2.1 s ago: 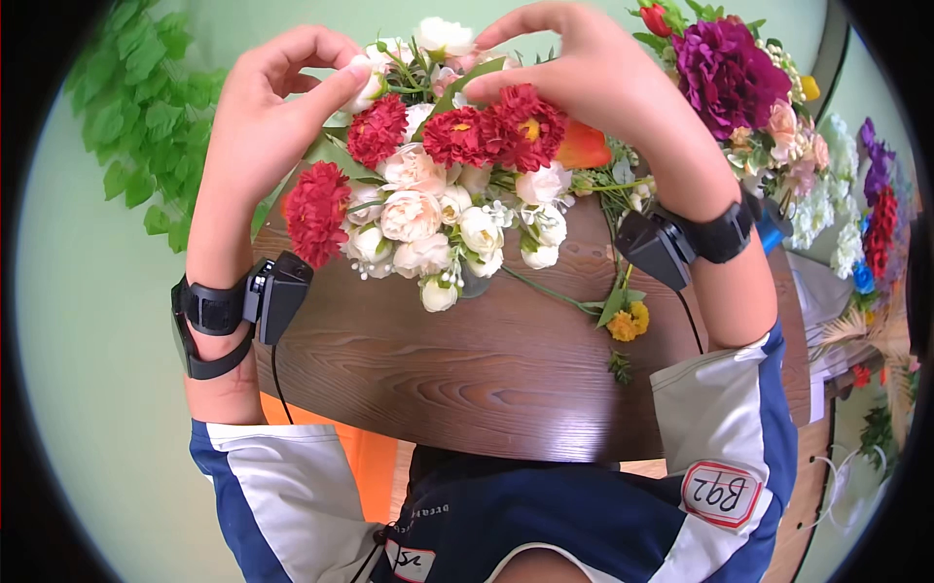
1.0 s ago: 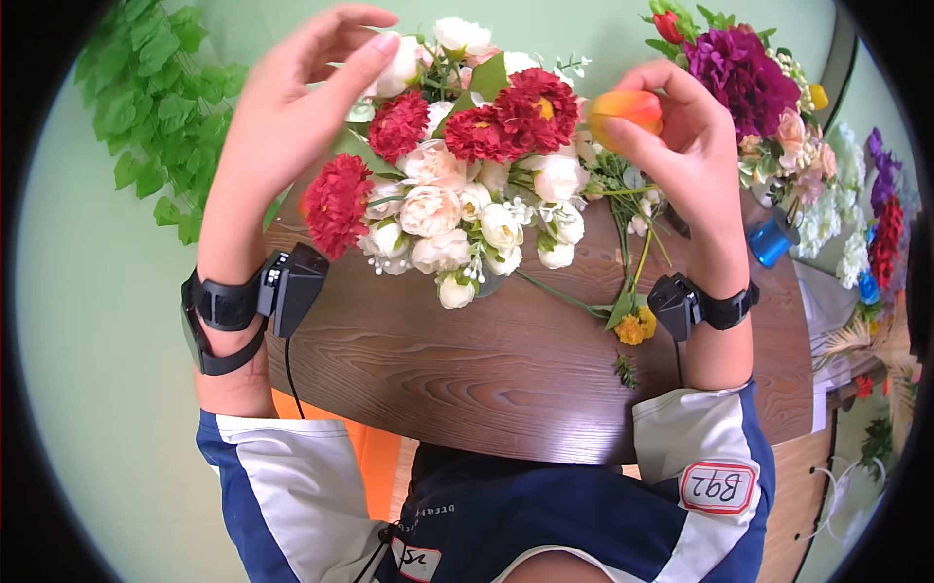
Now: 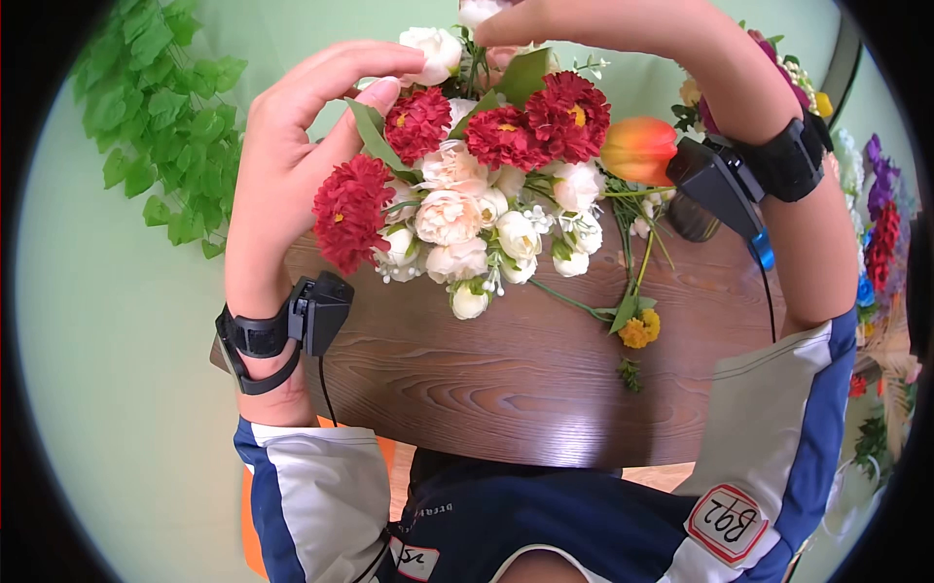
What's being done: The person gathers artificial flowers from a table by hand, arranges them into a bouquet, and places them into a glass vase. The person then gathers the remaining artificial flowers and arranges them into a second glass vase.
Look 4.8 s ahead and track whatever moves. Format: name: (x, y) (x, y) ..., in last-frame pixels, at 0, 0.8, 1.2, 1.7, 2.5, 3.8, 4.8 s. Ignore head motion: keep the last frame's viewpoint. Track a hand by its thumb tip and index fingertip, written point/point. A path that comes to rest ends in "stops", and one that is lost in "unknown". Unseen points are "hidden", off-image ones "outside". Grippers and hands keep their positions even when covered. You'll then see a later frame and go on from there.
pale pink peony stem: hidden hidden hidden hidden (633, 246) (812, 128) hidden
left hand: (392, 82)/(419, 61) (486, 456)/(491, 440) (576, 416)/(554, 394) (582, 387)/(554, 390) (587, 334)/(595, 342) (557, 288)/(570, 298) (550, 282)/(558, 298)
right hand: (497, 37)/(501, 23) (718, 112)/(710, 128) (652, 161)/(661, 171) (689, 151)/(690, 149) (644, 263)/(639, 247) (788, 180)/(778, 175) unknown

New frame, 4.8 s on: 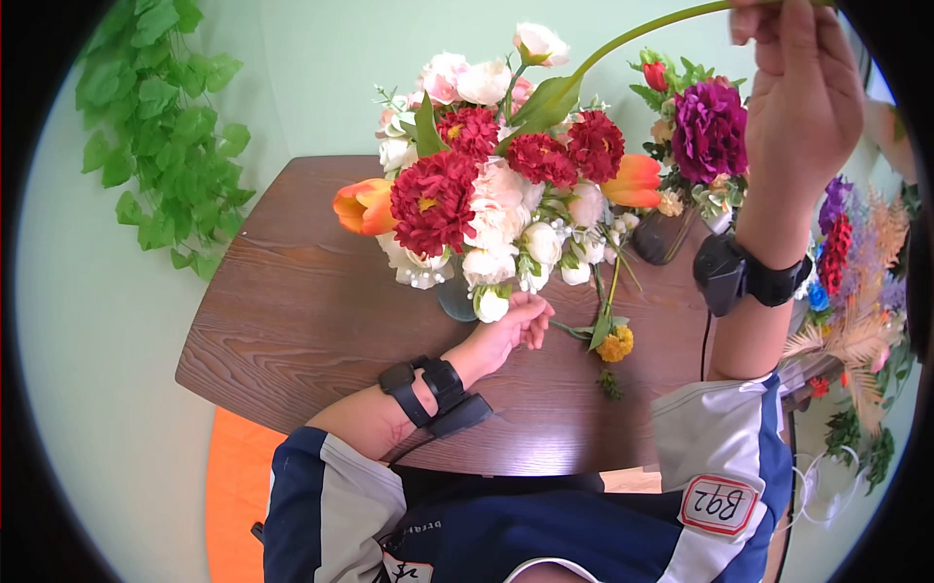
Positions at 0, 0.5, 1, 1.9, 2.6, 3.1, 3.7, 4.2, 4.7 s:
pale pink peony stem: (722, 7) (805, 50) (837, 87) (838, 92) (817, 72) (829, 89) (810, 96) (811, 92) (695, 33)

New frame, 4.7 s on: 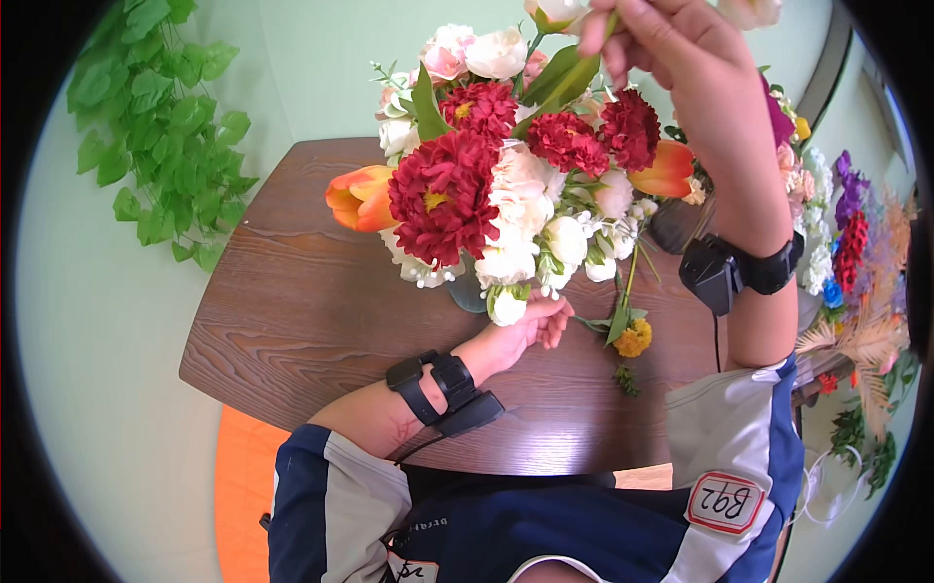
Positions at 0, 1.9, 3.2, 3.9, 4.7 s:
pale pink peony stem: (744, 12) (631, 135) (414, 48) stops
white rosebud bunch with greenery: hidden hidden hidden (616, 214) (653, 151)
yellow pompom flower stem: (629, 343) (629, 343) (629, 343) (629, 343) (618, 386)
right hand: outside/(611, 1) (610, 91)/(593, 56) (648, 19)/(650, 35) (616, 234)/(628, 223) (669, 185)/(677, 175)

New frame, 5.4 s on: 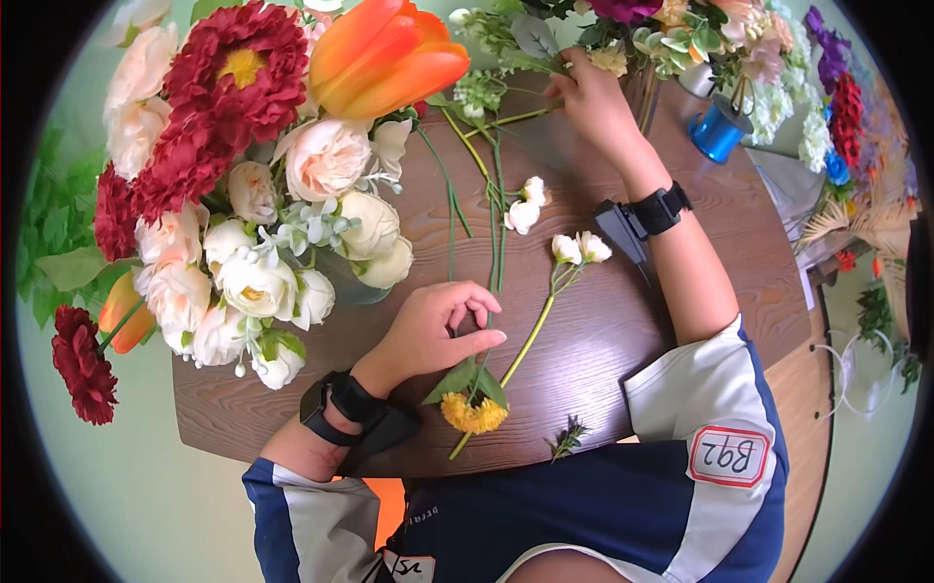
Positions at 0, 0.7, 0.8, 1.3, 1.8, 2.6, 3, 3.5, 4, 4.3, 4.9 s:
small green leaf sprig: (566, 437) (566, 437) (566, 437) (556, 377) (540, 294) (488, 272) (451, 291) (453, 291) (451, 297) (450, 290) (437, 285)
white rosebud bunch with greenery: (511, 47) (511, 105) (511, 105) (511, 105) (511, 105) (511, 105) (511, 105) (511, 105) (511, 105) (511, 105) (525, 104)
yellow pompom flower stem: (461, 412) (398, 385) (395, 394) (374, 412) (376, 423) (430, 421) (423, 420) (424, 412) stops
yellow pompom flower stem: (489, 415) (469, 414) stops
left hand: (493, 339)/(494, 311) (452, 288)/(446, 269) (450, 291)/(445, 273) (435, 299)/(441, 291) (416, 295)/(432, 289) (452, 298)/(462, 296) (455, 301)/(465, 288) (451, 304)/(459, 298) (457, 309)/(466, 296) (460, 309)/(469, 280) (445, 290)/(445, 274)
right hand: (558, 78)/(557, 63) (539, 183)/(539, 145) (529, 337)/(514, 310) (548, 443)/(552, 431) (537, 256)/(531, 264) (498, 250)/(513, 250) (466, 290)/(473, 282) (464, 289)/(472, 268) (464, 312)/(474, 301) (468, 304)/(484, 294) (557, 149)/(584, 127)

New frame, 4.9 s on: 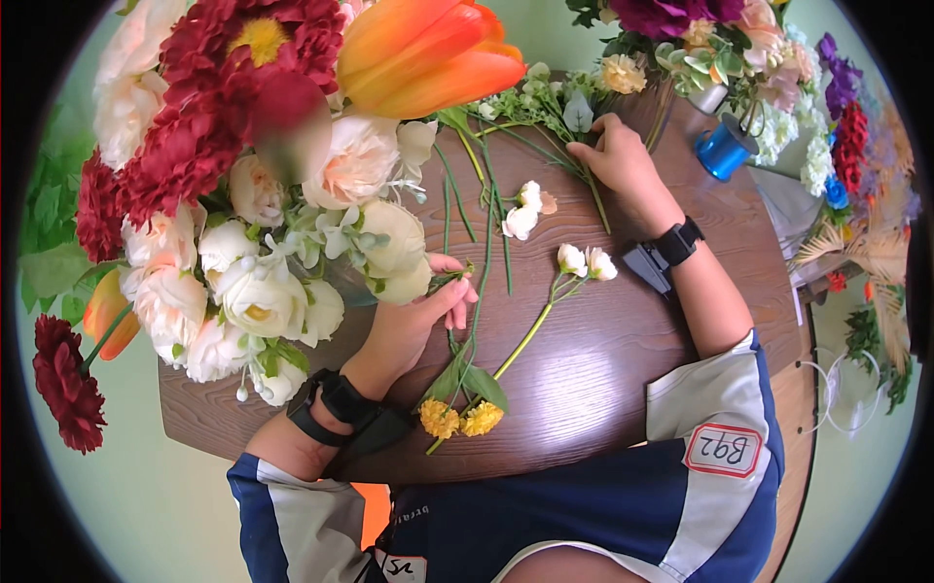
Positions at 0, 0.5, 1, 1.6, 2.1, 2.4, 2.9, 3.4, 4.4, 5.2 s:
small green leaf sprig: (450, 278) (455, 289) (438, 293) (451, 343) (422, 313) (429, 291) (450, 289) (428, 286) (433, 277) (436, 290)
white rosebud bunch with greenery: (546, 106) (561, 103) (543, 190) (541, 204) (551, 192) (549, 208) (545, 219) (545, 211) (561, 171) (535, 221)
left hand: (461, 283)/(461, 267) (468, 289)/(478, 279) (446, 287)/(449, 284) (480, 352)/(483, 345) (449, 305)/(451, 300) (452, 284)/(432, 259) (473, 301)/(452, 274) (461, 279)/(449, 265) (467, 272)/(451, 246) (459, 278)/(459, 257)
right hand: (573, 153)/(600, 134) (601, 147)/(602, 116) (644, 297)/(606, 214) (615, 272)/(599, 210) (617, 261)/(606, 204) (613, 268)/(599, 212) (610, 270)/(594, 218) (621, 260)/(610, 209) (647, 216)/(643, 206) (626, 225)/(613, 216)

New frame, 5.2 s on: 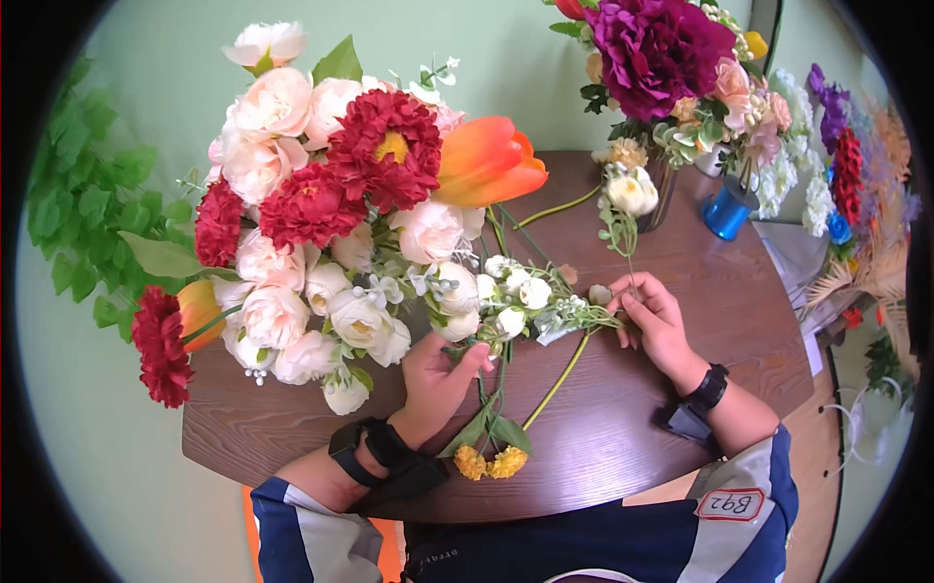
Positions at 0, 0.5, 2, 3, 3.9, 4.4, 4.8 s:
small green leaf sprig: (458, 353) (459, 353) (464, 339) (705, 223) stops
white rosebud bunch with greenery: (547, 296) (544, 311) (547, 306) (546, 300) (537, 274) (535, 332) (536, 344)
left hand: (478, 345)/(479, 327) (474, 343)/(479, 328) (472, 349)/(492, 341) (535, 406)/(543, 401) (514, 358)/(521, 343) (508, 372)/(512, 326) (507, 388)/(506, 347)
right hand: (627, 296)/(615, 289) (625, 297)/(613, 292) (615, 300)/(612, 282) (718, 239)/(716, 225) (620, 322)/(623, 295) (634, 327)/(620, 316) (628, 333)/(646, 333)

